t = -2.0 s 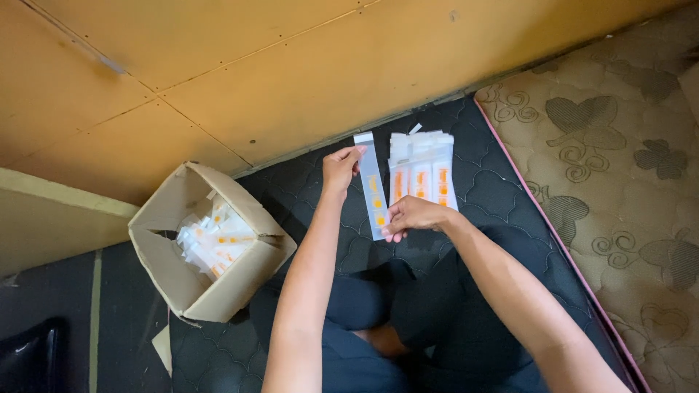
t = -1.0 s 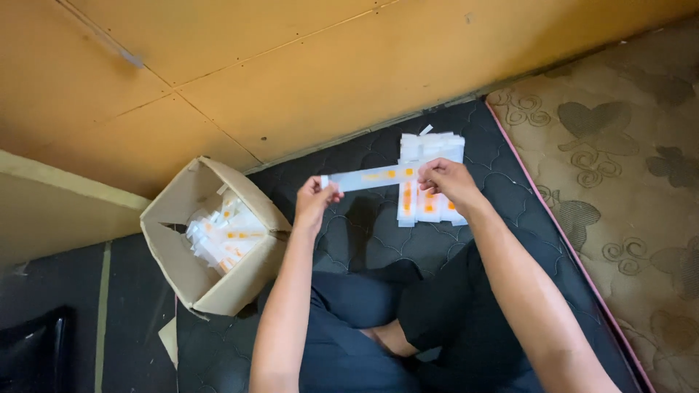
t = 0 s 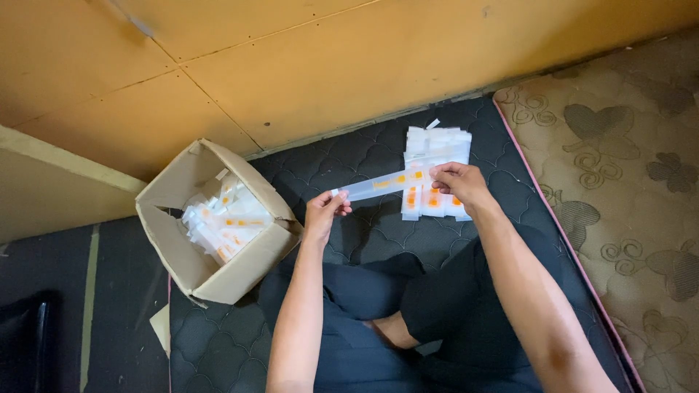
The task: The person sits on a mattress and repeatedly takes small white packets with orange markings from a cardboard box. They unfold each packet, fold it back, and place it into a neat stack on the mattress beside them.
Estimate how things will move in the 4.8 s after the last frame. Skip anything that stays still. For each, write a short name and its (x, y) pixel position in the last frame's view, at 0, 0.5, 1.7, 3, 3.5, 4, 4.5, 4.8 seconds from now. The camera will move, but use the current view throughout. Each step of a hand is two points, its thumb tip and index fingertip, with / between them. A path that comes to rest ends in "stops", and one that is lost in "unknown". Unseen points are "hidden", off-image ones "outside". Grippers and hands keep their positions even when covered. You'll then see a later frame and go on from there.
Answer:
right hand: (436, 176)/(433, 171) (427, 170)/(429, 175) (418, 160)/(418, 182) (417, 195)/(414, 172) (425, 178)/(420, 176) (427, 180)/(424, 179) (432, 187)/(428, 181) (435, 185)/(432, 172)

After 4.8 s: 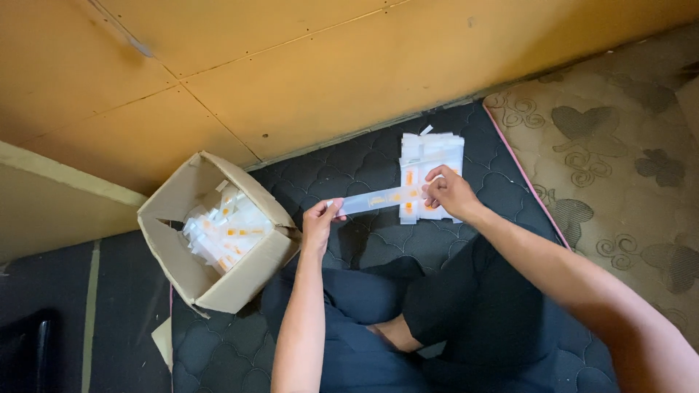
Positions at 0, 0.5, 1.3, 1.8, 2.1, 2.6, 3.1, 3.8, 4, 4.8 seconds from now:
translucent white packet with orange markings: (375, 200) (372, 196) (378, 185) (372, 197) (372, 197) (372, 198) (367, 197) (378, 198) (390, 197) (393, 199)
left hand: (340, 204)/(341, 199) (335, 203)/(336, 197) (344, 207)/(344, 198) (341, 206)/(340, 203) (340, 206)/(335, 198) (341, 206)/(330, 192) (334, 196)/(319, 183) (360, 164)/(346, 155) (380, 160)/(368, 149) (399, 237)/(402, 236)
right hand: (430, 191)/(427, 178) (421, 197)/(412, 182) (424, 184)/(420, 179) (424, 189)/(418, 184) (423, 191)/(417, 185) (422, 191)/(423, 176) (414, 203)/(408, 190) (400, 242)/(393, 226) (389, 218)/(391, 217) (392, 181)/(390, 184)

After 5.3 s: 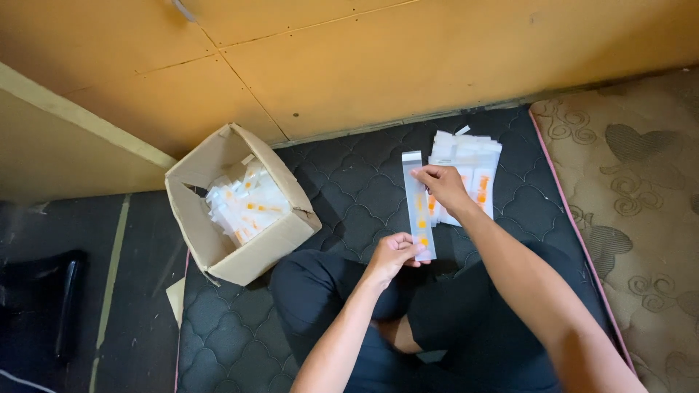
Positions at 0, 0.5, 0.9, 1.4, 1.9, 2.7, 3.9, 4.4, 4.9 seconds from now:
translucent white packet with orange markings: (418, 205) (418, 206) (417, 204) (416, 194) (408, 178) (408, 187) (400, 179) (401, 181) (406, 181)
left hand: (425, 247)/(424, 244) (422, 249)/(422, 246) (417, 248)/(417, 245) (396, 233)/(397, 231) (358, 179)/(359, 176) (359, 187)/(362, 184) (350, 184)/(356, 184) (356, 190)/(344, 171) (359, 193)/(355, 186)
right hand: (413, 173)/(411, 176) (415, 173)/(413, 177) (417, 172)/(414, 174) (430, 164)/(429, 167) (446, 179)/(448, 178) (451, 186)/(450, 185) (453, 175)/(447, 178) (448, 188)/(446, 177) (455, 181)/(454, 172)

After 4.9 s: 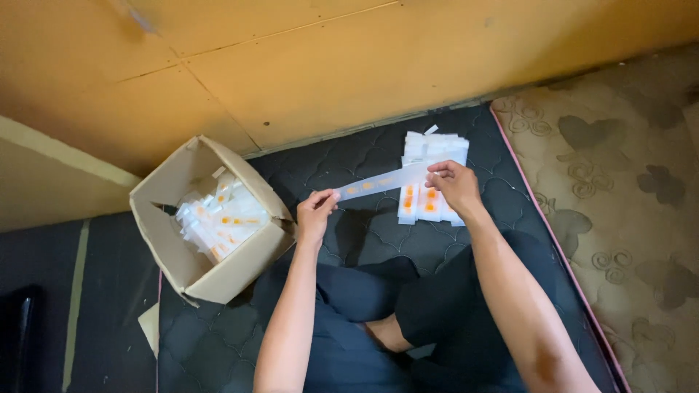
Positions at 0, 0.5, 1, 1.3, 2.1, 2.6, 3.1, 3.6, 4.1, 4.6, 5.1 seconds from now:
translucent white packet with orange markings: (384, 181) (392, 177) (400, 198) (391, 191) (407, 183) (418, 187) (481, 147) (461, 183) (452, 195) (450, 182) (452, 178)
left hand: (339, 197)/(334, 190) (331, 197)/(340, 193) (358, 211)/(355, 201) (352, 205)/(347, 190) (356, 205)/(354, 197) (414, 176)/(416, 183) (423, 192)/(424, 189) (416, 170)/(417, 157) (416, 164)/(417, 158) (418, 159)/(419, 152) (420, 162)/(420, 153)
right hand: (430, 178)/(429, 169) (434, 176)/(427, 168) (429, 163)/(442, 168) (432, 170)/(432, 167) (433, 170)/(434, 165) (419, 165)/(422, 159) (483, 124)/(476, 122) (448, 174)/(454, 181) (453, 190)/(456, 195) (438, 172)/(436, 172) (442, 166)/(453, 168)

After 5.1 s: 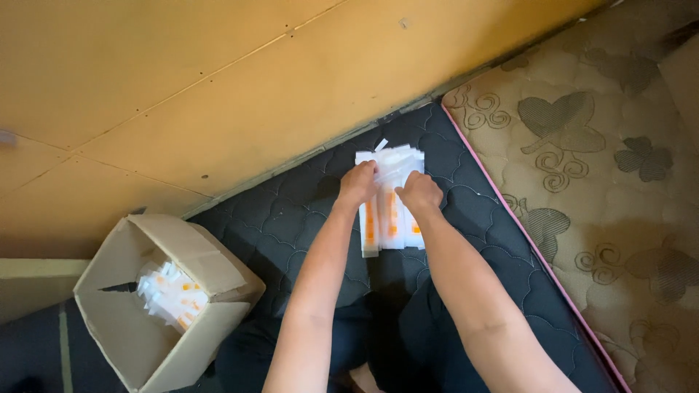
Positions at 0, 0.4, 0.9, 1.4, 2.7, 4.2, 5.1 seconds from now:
translucent white packet with orange markings: hidden hidden hidden hidden hidden (140, 302) (306, 238)
left hand: (376, 186)/(376, 175) (378, 185)/(377, 173) (374, 182)/(375, 164) (281, 246)/(281, 243) (209, 289)/(218, 273) (138, 318)/(142, 310) (256, 252)/(265, 247)
right hand: (399, 188)/(413, 185) (415, 182)/(434, 172) (418, 180)/(432, 171) (373, 178)/(378, 158) (235, 291)/(226, 275) (149, 276)/(145, 270) (360, 217)/(356, 214)

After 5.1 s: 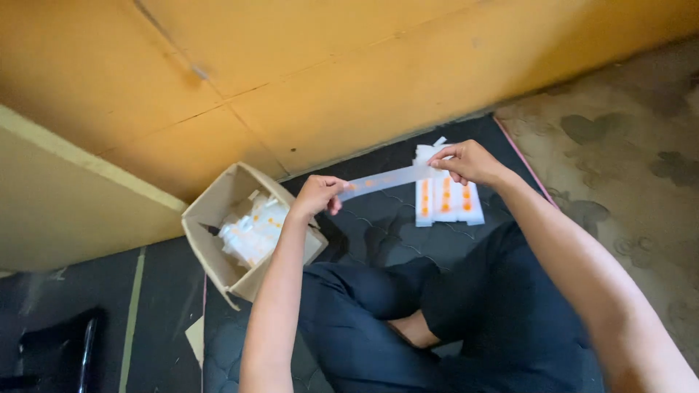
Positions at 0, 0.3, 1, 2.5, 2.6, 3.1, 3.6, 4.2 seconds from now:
translucent white packet with orange markings: (387, 179) (413, 169) (408, 178) (411, 185) (411, 185) (413, 187) (430, 186) (428, 197)
left hand: (345, 186)/(351, 186) (368, 171)/(371, 172) (367, 192)/(369, 189) (371, 199)/(373, 197) (372, 198)/(373, 197) (372, 201)/(375, 196) (393, 213)/(394, 205) (422, 183)/(425, 185)
right hand: (435, 163)/(430, 164) (457, 161)/(453, 163) (447, 173)/(445, 173) (455, 175)/(451, 175) (455, 175)/(451, 175) (455, 176)/(452, 176) (437, 172)/(443, 169) (421, 187)/(422, 190)

